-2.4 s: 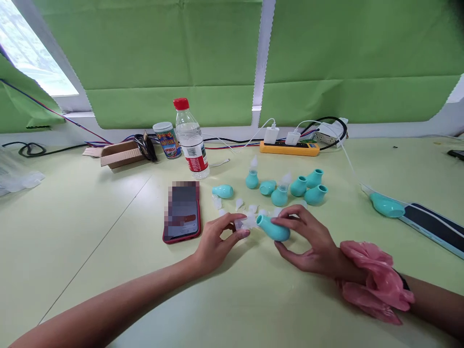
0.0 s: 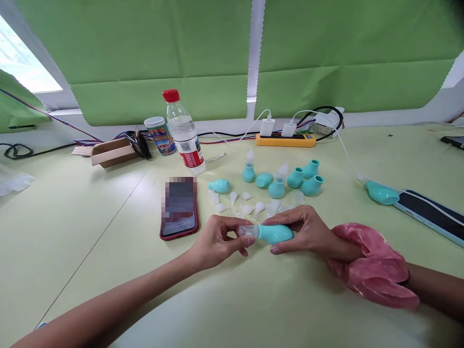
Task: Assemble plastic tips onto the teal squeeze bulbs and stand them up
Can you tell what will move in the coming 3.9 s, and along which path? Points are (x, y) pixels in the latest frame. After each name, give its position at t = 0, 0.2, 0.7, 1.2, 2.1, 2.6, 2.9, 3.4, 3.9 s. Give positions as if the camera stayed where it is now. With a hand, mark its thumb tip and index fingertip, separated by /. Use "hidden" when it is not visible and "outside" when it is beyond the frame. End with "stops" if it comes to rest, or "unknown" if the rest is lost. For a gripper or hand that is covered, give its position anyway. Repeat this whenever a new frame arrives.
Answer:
teal squeeze bulb: (276, 234) (277, 234) (279, 238) (285, 223) (284, 225) (285, 225) (284, 229) (285, 231) (287, 232)
clear plastic tube connector: (249, 232) (251, 233) (251, 236) (272, 218) (260, 223) (261, 219) (260, 222) stops
white pointed plastic tip: hidden hidden hidden hidden (244, 211) (246, 212) (248, 217) (248, 220) (251, 221)
left hand: (261, 241)/(262, 232) (260, 244)/(264, 235) (259, 246)/(263, 235) (242, 234)/(249, 219) (246, 217)/(250, 206) (247, 215)/(247, 210) (248, 216)/(246, 215) (248, 218)/(242, 220) (251, 220)/(245, 225)
right hand: (273, 254)/(261, 225) (277, 251)/(260, 227) (275, 243)/(257, 231) (277, 215)/(271, 216) (273, 227)/(268, 220) (271, 224)/(275, 220) (269, 227)/(275, 223) (266, 234)/(273, 226) (268, 235)/(274, 225)

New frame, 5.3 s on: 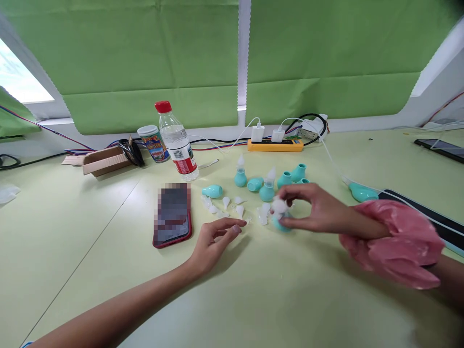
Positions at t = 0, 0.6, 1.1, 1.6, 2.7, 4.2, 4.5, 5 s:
teal squeeze bulb: (281, 222) (328, 181) (319, 185) (316, 187) stops
clear plastic tube connector: (280, 212) (340, 168) (328, 172) hidden (323, 174) stops
white pointed plastic tip: (278, 205) (351, 159) (335, 165) hidden (328, 168) stops
clear plastic tube connector: hidden (278, 212) (278, 212) (278, 212) (274, 209) (251, 233) stops
left hand: (241, 228)/(247, 225) (242, 233)/(249, 234) (239, 233)/(248, 234) (242, 243)/(255, 225) (238, 231)/(246, 230) (246, 236)/(250, 231) (245, 234)/(249, 230) (241, 235)/(253, 228)
right hand: (278, 219)/(277, 211) (329, 172)/(333, 168) (324, 170)/(327, 167) (305, 177)/(303, 168) (281, 222)/(277, 219) (255, 240)/(251, 243) (254, 240)/(252, 242) (254, 238)/(254, 241)

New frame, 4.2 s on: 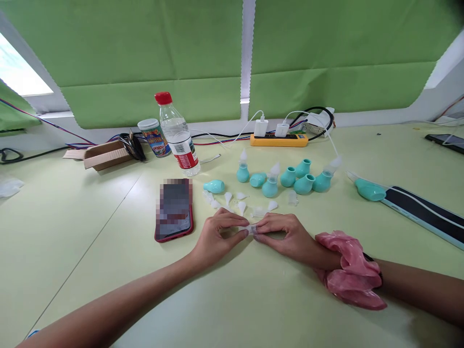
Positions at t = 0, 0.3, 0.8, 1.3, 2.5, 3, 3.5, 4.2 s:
left hand: (247, 232)/(252, 227) (246, 230)/(251, 226) (242, 231)/(255, 224) (238, 233)/(250, 223) (248, 235)/(253, 221) (256, 244)/(253, 229) stops

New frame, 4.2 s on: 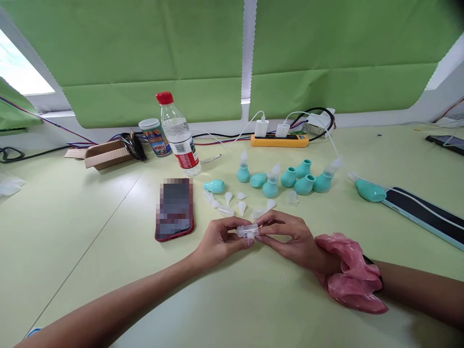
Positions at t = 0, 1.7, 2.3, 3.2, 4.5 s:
teal squeeze bulb: (304, 185) (286, 213) (248, 229) (231, 227) (237, 244)
clear plastic tube connector: (248, 231) (244, 227) (249, 230) (258, 222) (259, 237)
left hand: (255, 243)/(254, 229) (249, 235)/(251, 224) (253, 239)/(259, 226) (238, 232)/(240, 218) (252, 248)/(250, 234)
right hand: (260, 238)/(254, 239) (304, 209)/(293, 204) (260, 241)/(249, 221) (270, 230)/(263, 219) (265, 247)/(253, 240)

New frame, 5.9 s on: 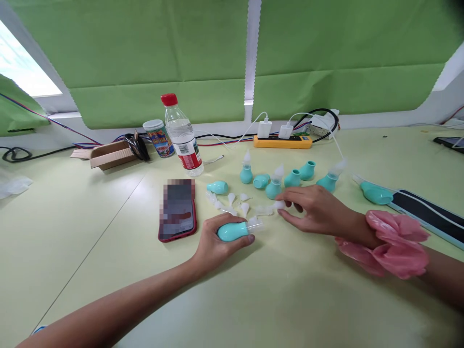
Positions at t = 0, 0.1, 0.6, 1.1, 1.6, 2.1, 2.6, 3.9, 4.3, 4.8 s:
teal squeeze bulb: (232, 231) (232, 232) (234, 237) (234, 240) (237, 244) (254, 228) (278, 156) (274, 165) stops
clear plastic tube connector: (254, 225) (254, 226) (254, 230) (254, 232) (254, 235) (275, 210) (283, 144) (279, 154) stops
white pointed plastic tip: (279, 205) (276, 217) (269, 224) (265, 228) (263, 233) (288, 205) (286, 134) (281, 148) stops
white pointed plastic tip: (245, 208) (245, 208) (245, 208) (245, 208) (245, 208) (245, 208) (245, 208) (247, 212) (249, 215) (251, 216)
left hand: (254, 239)/(246, 227) (255, 240)/(247, 230) (256, 242)/(252, 238) (256, 243)/(252, 238) (257, 246)/(252, 242) (246, 239)/(252, 218) (240, 226)/(251, 229) (236, 227)/(245, 217) (235, 232)/(248, 217) (238, 234)/(250, 227)
right hand: (282, 209)/(279, 207) (279, 223)/(274, 216) (273, 231)/(267, 224) (269, 233)/(265, 230) (269, 236)/(266, 234) (283, 207)/(283, 206) (281, 132)/(291, 143) (252, 220)/(244, 210) (255, 223)/(246, 214) (258, 222)/(259, 220)

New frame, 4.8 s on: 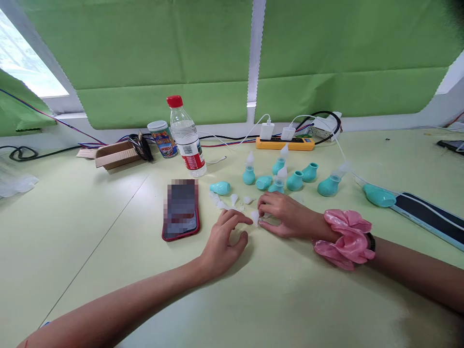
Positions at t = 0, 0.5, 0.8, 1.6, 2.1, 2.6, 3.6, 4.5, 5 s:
clear plastic tube connector: (265, 214) (257, 222) (255, 223) (259, 225) (254, 218) (253, 220) (256, 217) (256, 219) (255, 230)
left hand: (242, 233)/(254, 227) (252, 228)/(254, 228) (251, 226)/(257, 226) (250, 226)/(252, 226) (247, 225)/(249, 225) (247, 224)/(250, 219) (244, 234)/(249, 212) (246, 224)/(255, 215) (257, 235)/(259, 229)
right hand: (262, 223)/(262, 220) (257, 226)/(251, 225) (257, 227)/(247, 226) (264, 232)/(255, 221) (258, 230)/(253, 213) (257, 230)/(254, 214) (255, 230)/(259, 216) (257, 234)/(254, 211) (259, 236)/(255, 221)

